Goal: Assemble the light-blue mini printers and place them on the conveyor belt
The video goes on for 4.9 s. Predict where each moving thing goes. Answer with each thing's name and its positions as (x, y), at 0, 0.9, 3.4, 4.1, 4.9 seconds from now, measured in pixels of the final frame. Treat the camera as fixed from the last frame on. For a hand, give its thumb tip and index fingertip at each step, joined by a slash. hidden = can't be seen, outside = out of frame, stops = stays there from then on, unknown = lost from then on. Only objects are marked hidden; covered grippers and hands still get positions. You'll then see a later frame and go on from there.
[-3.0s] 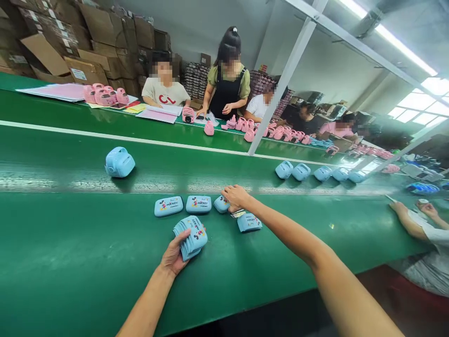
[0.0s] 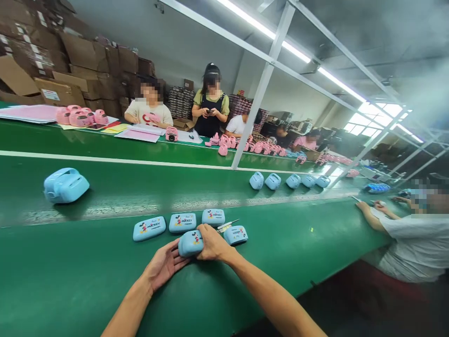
light-blue mini printer body with handle: (257, 181) (257, 181) hidden (8, 330) (5, 319)
light-blue Mickey printer cover: (149, 227) (149, 227) (149, 227) (154, 230) (146, 216)
left hand: (183, 241)/(188, 239) (189, 265)/(183, 234) (116, 268)/(114, 245) (42, 290)/(64, 264) (27, 296)/(50, 271)

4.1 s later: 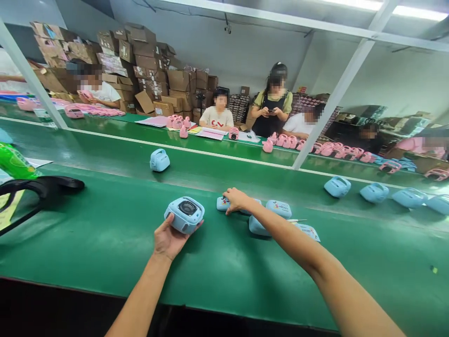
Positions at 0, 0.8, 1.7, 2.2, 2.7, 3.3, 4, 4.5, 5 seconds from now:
light-blue mini printer body with handle: (184, 214) (177, 215) (174, 214) (175, 214) (175, 214) (175, 215) (176, 215) (180, 215) (183, 220)
light-blue Mickey printer cover: (224, 201) (224, 186) (212, 202) (212, 201) (211, 201) (212, 204) (211, 205) (183, 220) (190, 222)
left hand: (176, 212)/(181, 203) (166, 215)/(172, 206) (158, 215)/(164, 208) (159, 215)/(164, 208) (159, 215)/(164, 208) (159, 216)/(164, 208) (162, 216)/(163, 207) (177, 217)/(170, 207) (177, 213)/(180, 210)
right hand: (228, 215)/(224, 199) (223, 183)/(218, 187) (210, 198)/(212, 196) (210, 203)/(211, 195) (211, 204)/(208, 193) (209, 201)/(209, 195) (213, 194)/(209, 195) (185, 220)/(184, 202) (188, 242)/(184, 210)

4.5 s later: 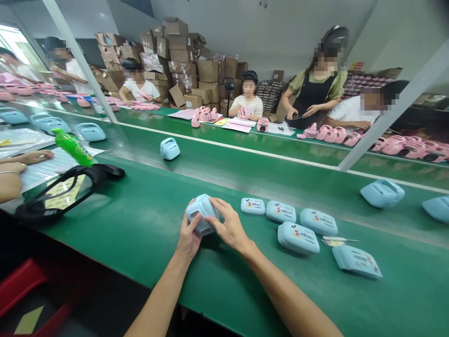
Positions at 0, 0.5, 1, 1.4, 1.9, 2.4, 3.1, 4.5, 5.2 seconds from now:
light-blue mini printer body with handle: (202, 214) (207, 219) (208, 221) (204, 216) (212, 210) (211, 216) (212, 219) stops
light-blue Mickey printer cover: (206, 217) (213, 220) (211, 222) (198, 216) (207, 212) (211, 218) (214, 222) (208, 218) (205, 226)
left hand: (200, 212)/(193, 200) (200, 208)/(203, 205) (203, 213)/(206, 207) (193, 207)/(201, 203) (203, 204)/(208, 199) (207, 211)/(206, 204) (214, 219)/(204, 203) (205, 208)/(209, 204) (203, 229)/(199, 199)
right hand: (207, 218)/(208, 198) (209, 241)/(207, 207) (207, 243)/(206, 210) (219, 219)/(220, 197) (216, 225)/(226, 197) (210, 240)/(216, 202) (216, 242)/(215, 207) (222, 225)/(219, 205) (223, 240)/(223, 210)

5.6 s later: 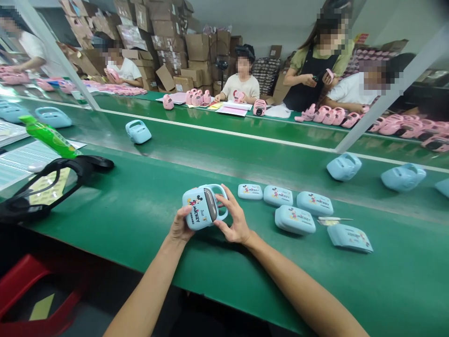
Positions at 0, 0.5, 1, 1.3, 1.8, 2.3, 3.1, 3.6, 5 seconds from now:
light-blue Mickey printer cover: (197, 209) (197, 208) (211, 210) (212, 212) (213, 212) (214, 212) (213, 212) (211, 218) (199, 205)
left hand: (192, 206)/(198, 191) (193, 202)/(201, 193) (204, 205)/(204, 192) (199, 198)/(206, 195) (200, 196)/(207, 195) (202, 197)/(207, 195) (207, 205)/(205, 194) (212, 211)/(203, 196) (196, 196)/(190, 196)
right hand: (214, 225)/(215, 197) (210, 222)/(205, 198) (208, 235)/(205, 196) (207, 237)/(205, 196) (213, 237)/(207, 198) (213, 236)/(207, 199) (209, 240)/(205, 200) (205, 239)/(205, 201) (209, 214)/(220, 192)

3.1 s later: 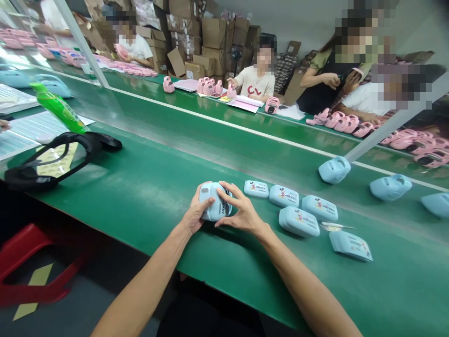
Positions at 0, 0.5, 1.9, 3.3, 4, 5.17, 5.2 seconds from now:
light-blue mini printer body with handle: (214, 201) (213, 202) (211, 192) (214, 191) (214, 200) (204, 196) (205, 195)
light-blue Mickey printer cover: (220, 203) (217, 209) (205, 195) (211, 201) (213, 212) (201, 205) (202, 204)
left hand: (215, 196)/(212, 185) (218, 202)/(210, 186) (204, 185)/(197, 185) (204, 186)/(208, 185) (197, 187)/(202, 198) (191, 185)/(203, 187) (189, 186)/(203, 187)
right hand: (213, 230)/(214, 191) (209, 229)/(214, 192) (216, 205)/(227, 185) (212, 202)/(223, 183) (235, 185)/(220, 198) (223, 191)/(217, 178) (218, 195)/(218, 178)

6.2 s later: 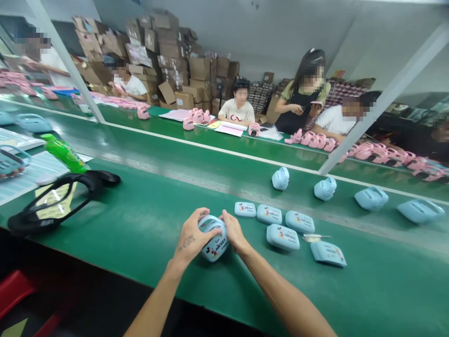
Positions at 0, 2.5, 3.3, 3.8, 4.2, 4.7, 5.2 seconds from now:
light-blue mini printer body with handle: (213, 237) (217, 239) (225, 238) (227, 251) (237, 244) (242, 249) (241, 249)
thin white hand tool: (316, 236) (316, 236) (316, 236) (316, 236) (317, 227) (333, 237) (282, 270)
left hand: (219, 230)/(209, 211) (221, 239)/(226, 242) (207, 231)/(215, 227) (227, 265)/(229, 223) (245, 254)/(244, 232) (252, 265)/(248, 234) (251, 258)/(246, 237)
right hand: (222, 208)/(218, 223) (215, 246)/(218, 258) (213, 255)/(229, 220) (231, 277)/(220, 238) (321, 225)/(313, 223) (335, 235)/(334, 236) (289, 271)/(279, 266)

